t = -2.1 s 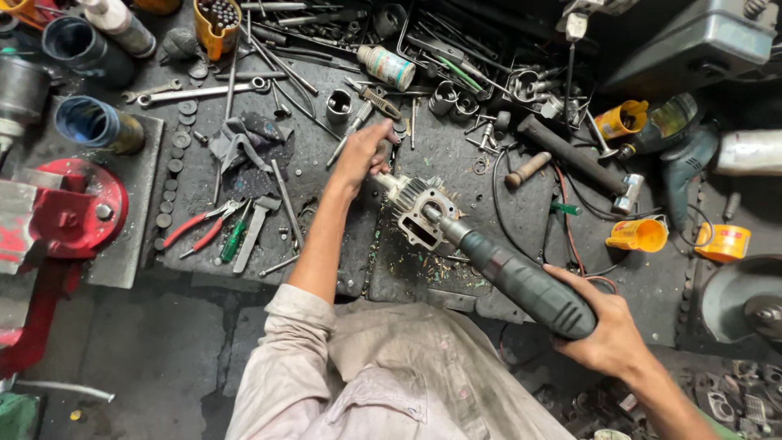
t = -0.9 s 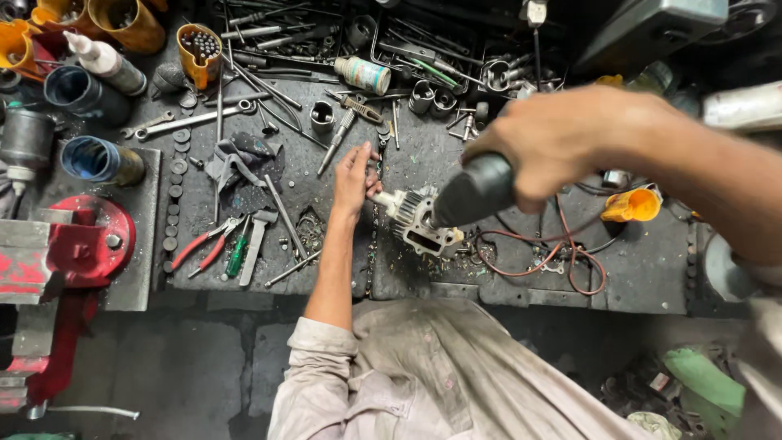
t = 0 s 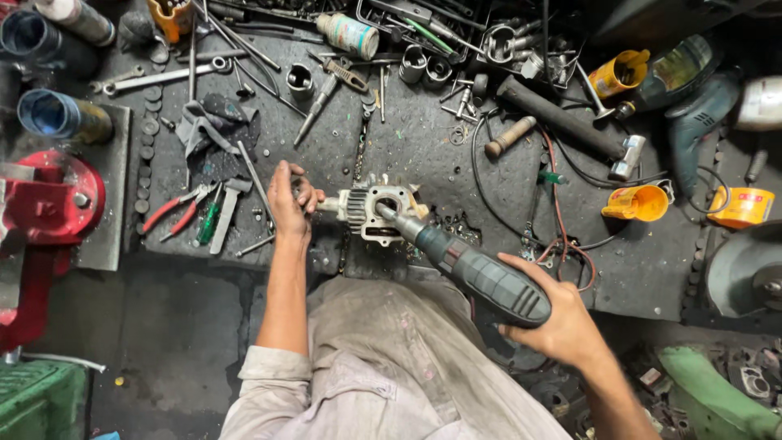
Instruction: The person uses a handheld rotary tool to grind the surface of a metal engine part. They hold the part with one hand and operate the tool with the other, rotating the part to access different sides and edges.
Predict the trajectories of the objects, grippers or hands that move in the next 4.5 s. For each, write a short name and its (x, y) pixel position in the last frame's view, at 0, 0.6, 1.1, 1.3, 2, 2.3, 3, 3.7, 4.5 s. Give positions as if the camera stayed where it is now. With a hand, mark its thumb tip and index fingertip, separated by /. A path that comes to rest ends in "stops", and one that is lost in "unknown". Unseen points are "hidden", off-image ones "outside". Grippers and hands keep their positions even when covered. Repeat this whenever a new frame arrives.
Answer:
dark green corded drill with grinding bit: (477, 271) (480, 235) (395, 117) (324, 136) (343, 269) (437, 237) (423, 279) (388, 187) (227, 238)
finned metal cylinder head with intake pipe: (376, 213) (361, 213) (356, 219) (357, 217) (354, 205) (356, 209) (352, 214) (344, 215) (348, 221)
left hand: (281, 165)/(300, 175) (256, 207)/(285, 214) (255, 221)/(276, 233) (255, 220)/(276, 232) (261, 214)/(276, 226) (260, 213)/(275, 227) (271, 241)/(284, 260) (266, 230)/(279, 249) (254, 230)/(268, 237)
right hand: (507, 334)/(502, 259) (519, 291)/(490, 214) (464, 116)/(442, 95) (376, 113)/(349, 87) (408, 302)/(375, 251) (490, 276)/(444, 204) (466, 334)/(445, 247) (442, 220)/(397, 170) (232, 241)/(207, 248)

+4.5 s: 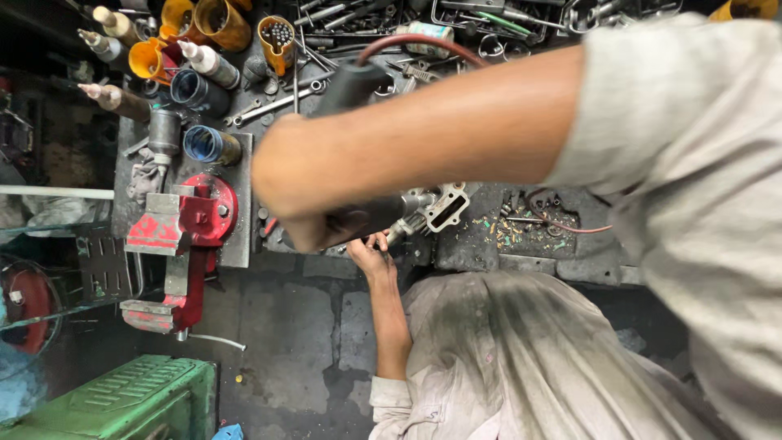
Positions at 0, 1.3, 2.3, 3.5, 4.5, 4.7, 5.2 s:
dark green corded drill with grinding bit: (354, 210) (447, 153) (519, 233) (548, 235) (600, 250) (586, 253) (546, 249)
left hand: (351, 222)/(363, 228) (354, 149)/(365, 165) (354, 154)/(365, 164) (349, 184)/(366, 196) (350, 156)/(371, 169) (332, 136)/(350, 133) (367, 131)/(380, 144)
right hand: (359, 212)/(339, 219) (518, 158)/(472, 133) (567, 282)/(526, 194) (594, 293)/(567, 213) (654, 315)/(632, 237) (633, 316)/(618, 238) (581, 302)/(574, 234)

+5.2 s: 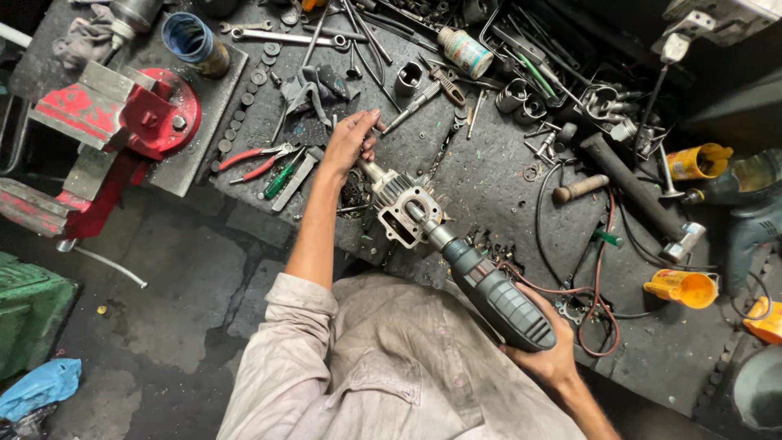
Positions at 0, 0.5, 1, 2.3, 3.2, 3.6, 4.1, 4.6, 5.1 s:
dark green corded drill with grinding bit: (491, 291) (491, 304) (492, 287) (548, 274) (534, 284) (524, 263) (513, 250) (491, 279) (534, 295)
finned metal cylinder head with intake pipe: (404, 207) (403, 206) (402, 205) (393, 208) (433, 176) (432, 169) (425, 163) (428, 164) (428, 169)
left hand: (375, 113)/(380, 132) (379, 106)/(384, 124) (366, 110)/(375, 125) (308, 197)/(297, 180) (437, 146)/(432, 135) (430, 133)/(426, 138) (413, 129)/(411, 136) (416, 127)/(414, 137) (420, 127)/(424, 120)
right hand: (503, 347)/(519, 286) (503, 353)/(521, 302) (520, 338)/(507, 268) (576, 339)/(576, 264) (549, 351)/(557, 294) (540, 325)/(548, 251) (533, 309)/(531, 222) (504, 331)/(518, 259) (544, 357)/(561, 299)

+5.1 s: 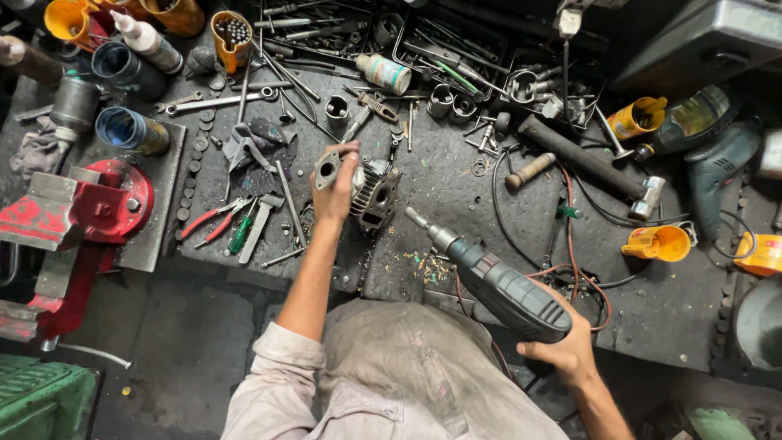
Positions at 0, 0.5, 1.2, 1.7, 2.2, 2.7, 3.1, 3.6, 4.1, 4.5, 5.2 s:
dark green corded drill with grinding bit: (503, 288) (473, 267) (469, 258) (466, 263) (501, 265) (473, 230) (401, 200) (458, 195) (555, 239) (494, 217) (499, 250)
left hand: (350, 155)/(354, 148) (354, 161)/(365, 162) (341, 150)/(354, 152) (328, 154)/(342, 151) (343, 173)/(357, 167) (348, 171)/(358, 162) (351, 167)/(362, 159) (346, 166)/(360, 158) (339, 174)/(348, 168) (349, 178)/(360, 168) (362, 175)/(372, 169)
right hand: (524, 349)/(531, 286) (497, 323)/(489, 248) (502, 301)/(487, 237) (484, 321)/(491, 255) (524, 329)/(526, 266) (501, 284)/(482, 204) (461, 215)/(403, 170) (496, 237)/(466, 165) (595, 297)/(569, 219) (529, 273)/(502, 190) (548, 301)/(506, 221)

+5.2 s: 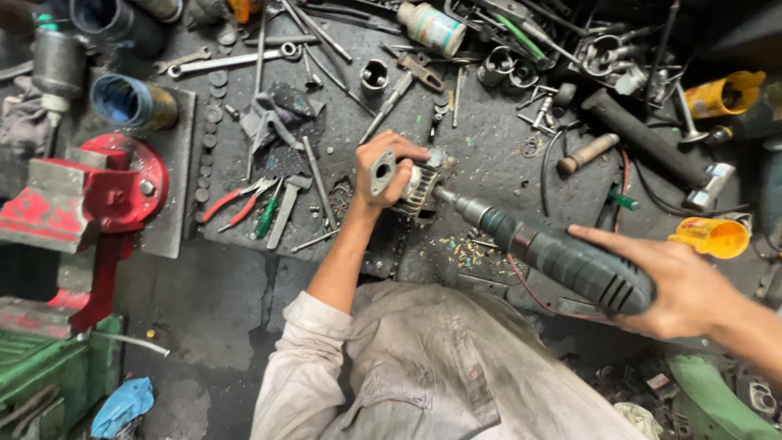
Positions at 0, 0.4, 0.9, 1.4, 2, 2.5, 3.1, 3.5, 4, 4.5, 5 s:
dark green corded drill with grinding bit: (560, 257) (528, 281) (558, 287) (535, 279) (507, 289) (533, 296) (518, 295) (532, 272) (555, 283) (571, 280) (549, 271)
finned metal cylinder head with intake pipe: (417, 187) (419, 185) (420, 184) (420, 182) (420, 182) (417, 183) (427, 186) (425, 187) (423, 160) (433, 170) (431, 170)
left hand: (409, 163)/(419, 156) (406, 163)/(416, 154) (394, 152)/(409, 145) (398, 152)/(410, 146) (398, 155)/(406, 148) (423, 144)/(433, 138) (442, 147)/(437, 139) (435, 141)/(435, 129) (370, 100)/(382, 112) (428, 218)/(424, 201) (434, 228)/(384, 188)
right hand: (611, 316)/(571, 226) (551, 337)/(552, 265) (575, 349)/(579, 283) (564, 341)/(553, 254) (524, 342)/(538, 280) (547, 356)/(562, 290) (555, 354)/(533, 267) (560, 334)/(548, 254) (575, 348)/(560, 296) (584, 348)/(577, 298) (570, 335)/(564, 274)

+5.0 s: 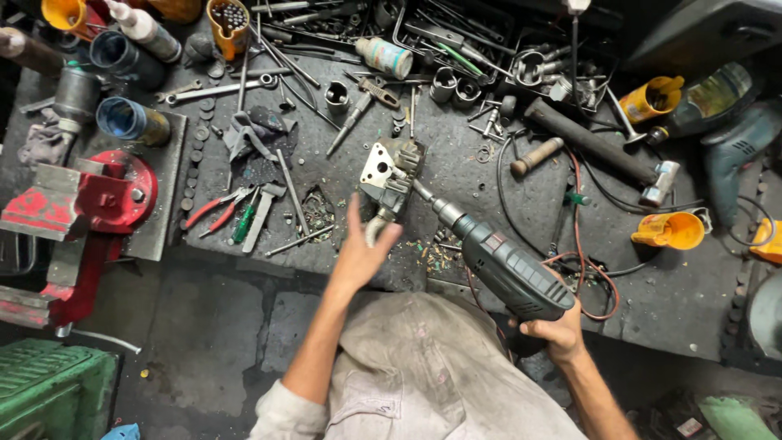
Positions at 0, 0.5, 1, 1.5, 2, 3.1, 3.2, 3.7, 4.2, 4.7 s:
dark green corded drill with grinding bit: (507, 266) (527, 222) (494, 253) (454, 286) (506, 283) (456, 276) (464, 272) (495, 251) (503, 246) (443, 272)
finned metal cylinder head with intake pipe: (390, 176) (396, 162) (391, 168) (390, 166) (392, 166) (401, 149) (400, 152) (388, 166) (385, 169) (377, 154)
left hand: (394, 228)/(350, 195) (388, 199)/(355, 161) (374, 204)/(357, 166) (376, 203)/(355, 166) (391, 209)/(352, 161) (397, 193)/(382, 140) (398, 196)/(380, 142) (371, 202)/(363, 161) (367, 205)/(360, 168) (362, 189)/(353, 156)
right hand: (530, 328)/(523, 270) (568, 273)/(541, 210) (524, 312)/(512, 238) (474, 339)/(471, 268) (524, 347)/(529, 282) (465, 324)/(478, 265) (472, 328)/(487, 264) (524, 308)/(506, 240) (533, 299)/(513, 264) (466, 323)/(466, 254)

